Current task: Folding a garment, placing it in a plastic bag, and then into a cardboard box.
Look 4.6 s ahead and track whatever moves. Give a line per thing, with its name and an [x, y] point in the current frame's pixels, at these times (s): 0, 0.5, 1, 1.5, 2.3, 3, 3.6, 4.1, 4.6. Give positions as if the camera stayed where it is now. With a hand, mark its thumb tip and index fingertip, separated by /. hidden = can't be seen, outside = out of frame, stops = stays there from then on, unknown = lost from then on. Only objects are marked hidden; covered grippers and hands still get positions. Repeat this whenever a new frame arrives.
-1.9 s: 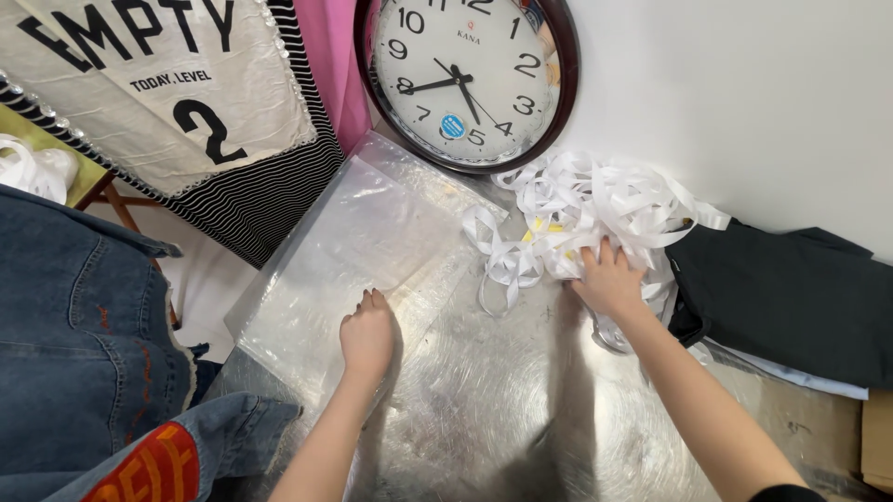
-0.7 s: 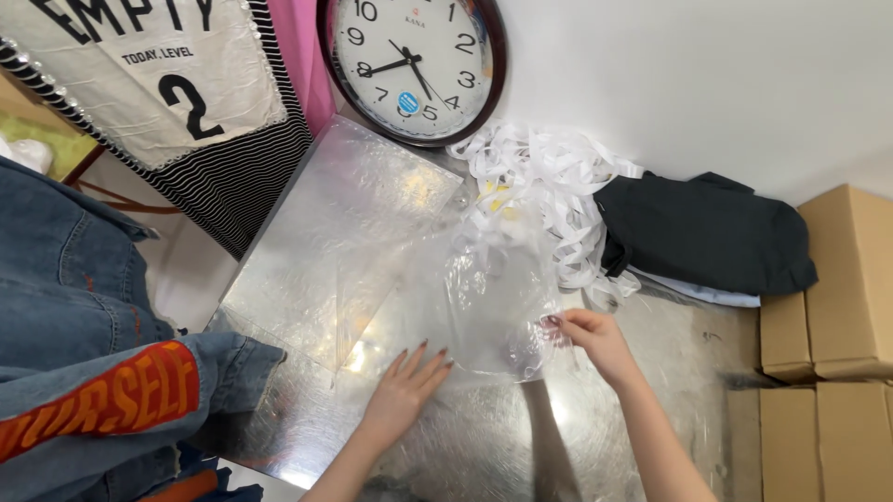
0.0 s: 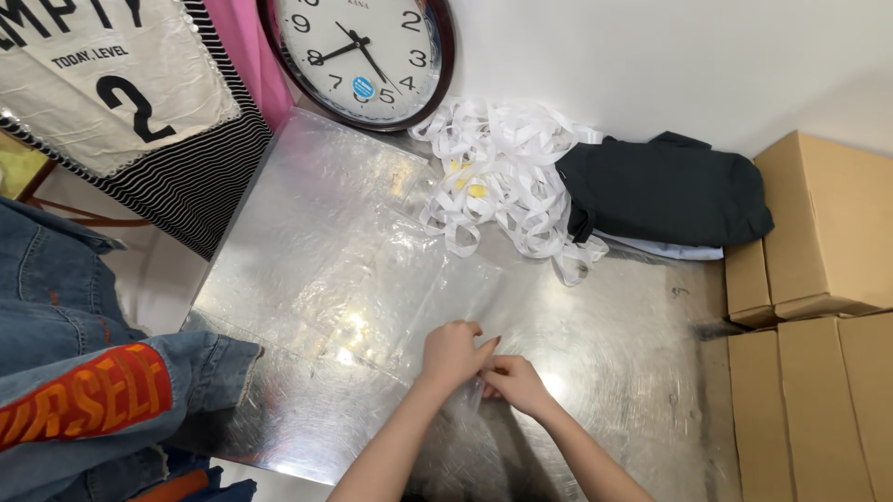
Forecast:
clear plastic zip bag: [398, 300] [414, 300] [416, 304] [416, 298] [404, 276] [404, 267] [399, 269] [402, 277] [399, 278]
folded dark green-black garment: [664, 192] [664, 192] [664, 192] [664, 192] [664, 192] [665, 185] [666, 244] [612, 385] [588, 382]
left hand: [495, 340]/[480, 336] [500, 341]/[492, 340] [499, 339]/[492, 343] [488, 327]/[482, 337] [475, 297]/[471, 312] [478, 294]/[476, 307] [476, 292]/[472, 308] [478, 304]/[475, 318] [481, 305]/[478, 320]
right hand: [482, 373]/[483, 386] [488, 371]/[486, 377] [498, 362]/[494, 370] [513, 356]/[509, 361] [631, 193]/[616, 216] [634, 194]/[637, 192] [693, 270]/[693, 261] [664, 336]/[657, 335] [600, 317]/[605, 318]

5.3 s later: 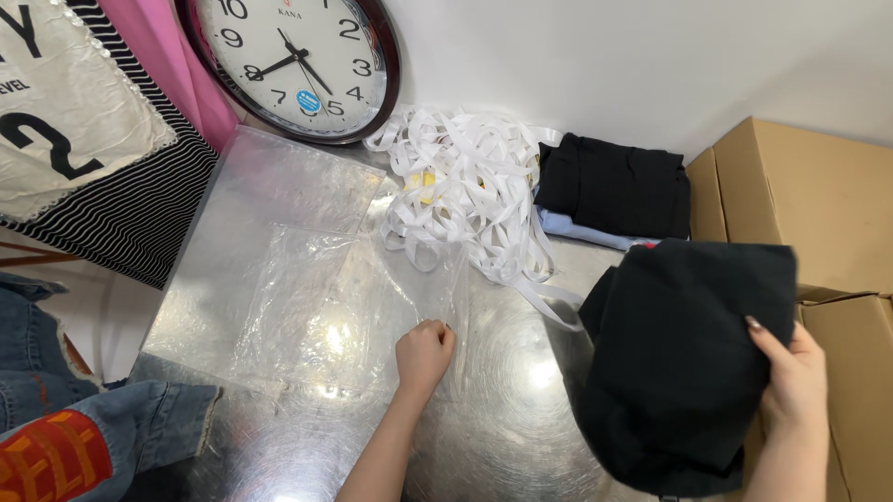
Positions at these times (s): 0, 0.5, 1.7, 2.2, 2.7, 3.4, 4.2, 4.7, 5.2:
clear plastic zip bag: [352, 314] [355, 315] [353, 309] [352, 309] [353, 311] [346, 326] [352, 328] [335, 311] [331, 317]
folded dark green-black garment: [687, 363] [605, 395] [556, 383] [558, 380] [555, 382] [552, 396] [547, 402] [536, 386] [537, 379]
left hand: [442, 332]/[438, 350] [444, 333]/[443, 348] [446, 340]/[442, 351] [438, 343]/[435, 351] [447, 352]/[443, 355] [438, 335]/[439, 352] [441, 336]/[437, 359] [426, 367]/[421, 376] [423, 367]/[417, 378]
right hand: [751, 325]/[758, 313] [620, 338]/[612, 318] [523, 320]/[508, 307] [529, 315]/[516, 298] [491, 315]/[501, 310] [467, 336]/[470, 335] [454, 345]/[444, 343] [462, 312]/[454, 288] [463, 444]/[451, 371]

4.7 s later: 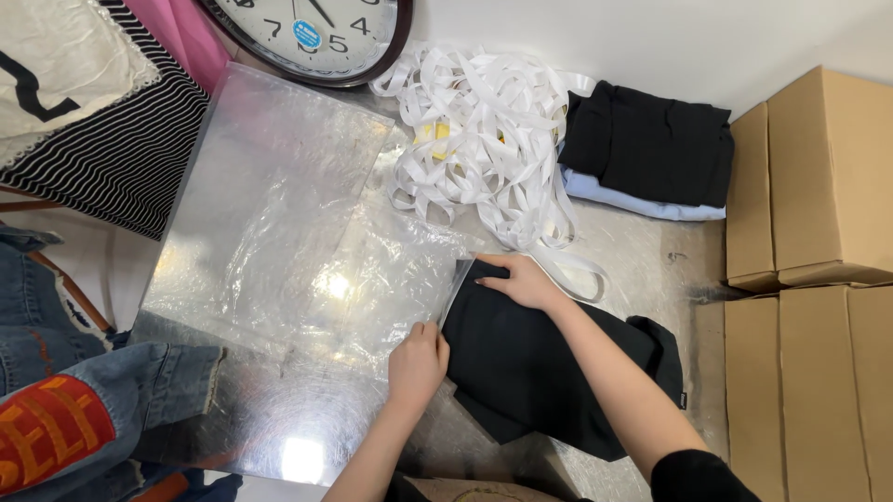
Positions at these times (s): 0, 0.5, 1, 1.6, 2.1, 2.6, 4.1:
clear plastic zip bag: [342, 276] [338, 281] [344, 285] [356, 288] [348, 300] [348, 300] [348, 276]
folded dark green-black garment: [555, 363] [558, 356] [561, 349] [552, 336] [544, 346] [547, 346] [531, 340]
left hand: [438, 337]/[433, 346] [434, 336]/[428, 347] [444, 333]/[439, 340] [473, 330]/[463, 337] [460, 336]/[454, 338] [464, 280]/[456, 273] [464, 225]/[453, 221]
right hand: [478, 281]/[470, 254] [475, 416]/[466, 343] [479, 364]/[467, 335] [466, 360]/[466, 352] [510, 293]/[508, 262] [488, 281]/[502, 270] [489, 267]/[493, 261]

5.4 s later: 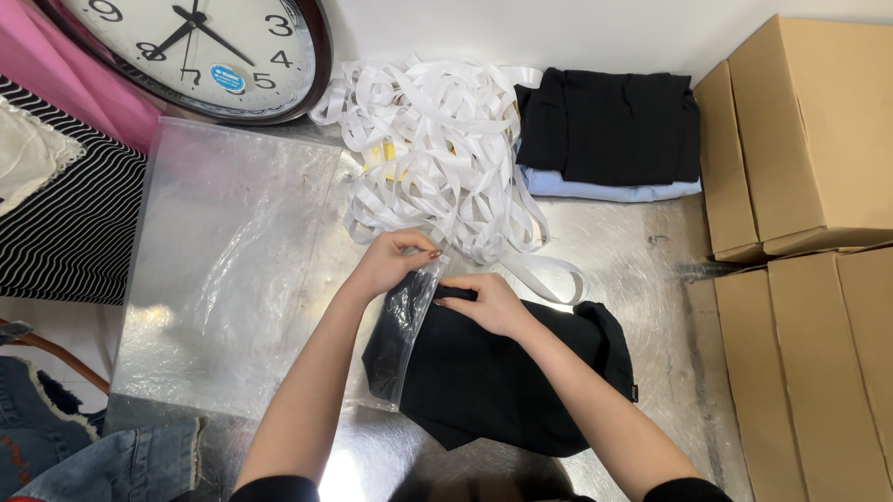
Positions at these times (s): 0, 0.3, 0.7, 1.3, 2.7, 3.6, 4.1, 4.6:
clear plastic zip bag: [307, 307] [308, 309] [308, 309] [316, 312] [293, 294] [283, 313] [285, 320] [278, 343]
folded dark green-black garment: [495, 365] [496, 368] [494, 369] [498, 372] [474, 372] [482, 367] [472, 356] [456, 346]
left hand: [437, 259]/[438, 255] [440, 260]/[442, 256] [439, 264]/[440, 259] [445, 270]/[445, 270] [333, 404]/[348, 413] [363, 397]/[377, 404] [375, 399]/[384, 404] [390, 403]/[399, 405]
right hand: [437, 301]/[432, 283] [440, 310]/[428, 296] [434, 313]/[420, 294] [453, 306]/[451, 287] [419, 457]/[415, 383] [423, 402]/[412, 376] [411, 377]/[401, 361] [386, 378]/[362, 357]

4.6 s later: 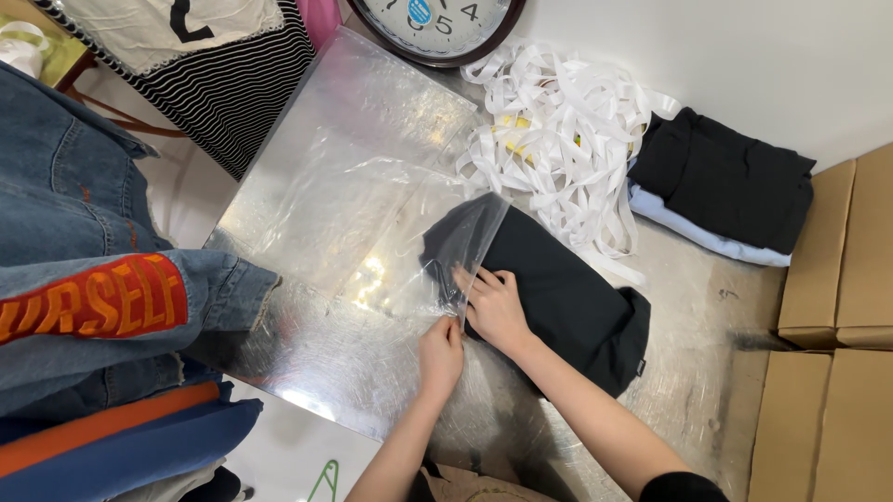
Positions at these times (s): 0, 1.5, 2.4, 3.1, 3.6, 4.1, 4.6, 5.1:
clear plastic zip bag: [384, 234] [424, 278] [426, 278] [439, 261] [442, 259] [460, 245] [471, 225] [469, 221]
folded dark green-black garment: [537, 296] [567, 365] [565, 362] [560, 360] [556, 361] [544, 347] [527, 332] [517, 325]
left hand: [455, 325]/[460, 330] [487, 310]/[478, 319] [544, 259]/[541, 261] [555, 265]/[554, 266] [560, 267]/[557, 268] [566, 272]/[565, 272] [573, 275]/[572, 277] [578, 275]/[574, 278]
right hand: [462, 300]/[452, 273] [565, 315]/[585, 290] [559, 295]/[566, 298] [548, 283]/[550, 283] [552, 299]/[554, 307] [553, 297]/[556, 297] [558, 300]/[561, 309] [561, 304]/[562, 312]

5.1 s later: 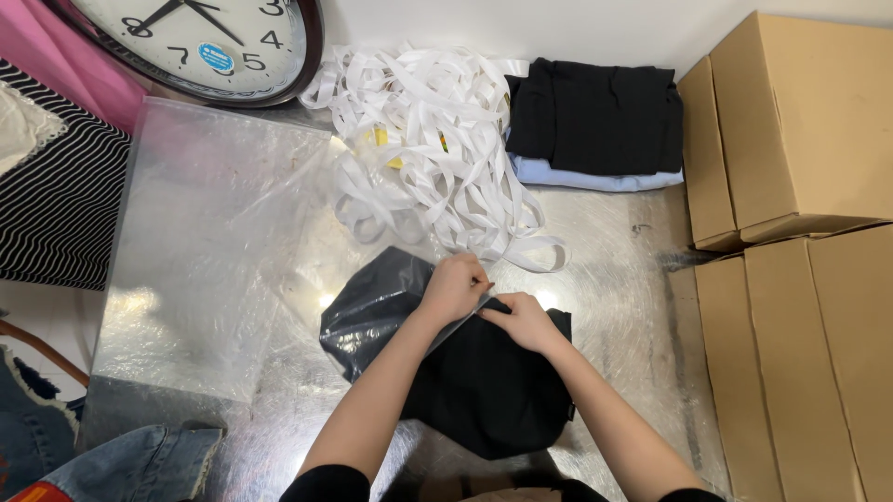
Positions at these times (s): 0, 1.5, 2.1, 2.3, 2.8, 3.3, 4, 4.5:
clear plastic zip bag: [356, 272] [329, 281] [314, 300] [310, 292] [319, 280] [316, 280] [318, 280] [301, 288]
folded dark green-black garment: [449, 351] [434, 336] [362, 302] [349, 292] [344, 291] [328, 279] [323, 284] [299, 290]
left hand: [486, 283]/[483, 288] [380, 401]/[388, 409] [392, 423]/[396, 441] [391, 421]/[391, 444] [388, 408]/[403, 426] [391, 406]/[403, 431] [391, 403]/[403, 428] [399, 403]/[409, 429]
right hand: [484, 313]/[489, 318] [392, 372]/[377, 345] [320, 343]/[295, 321] [296, 332]/[271, 305] [372, 388]/[359, 331] [343, 338]/[322, 306] [372, 335]/[393, 282] [357, 327]/[386, 267]

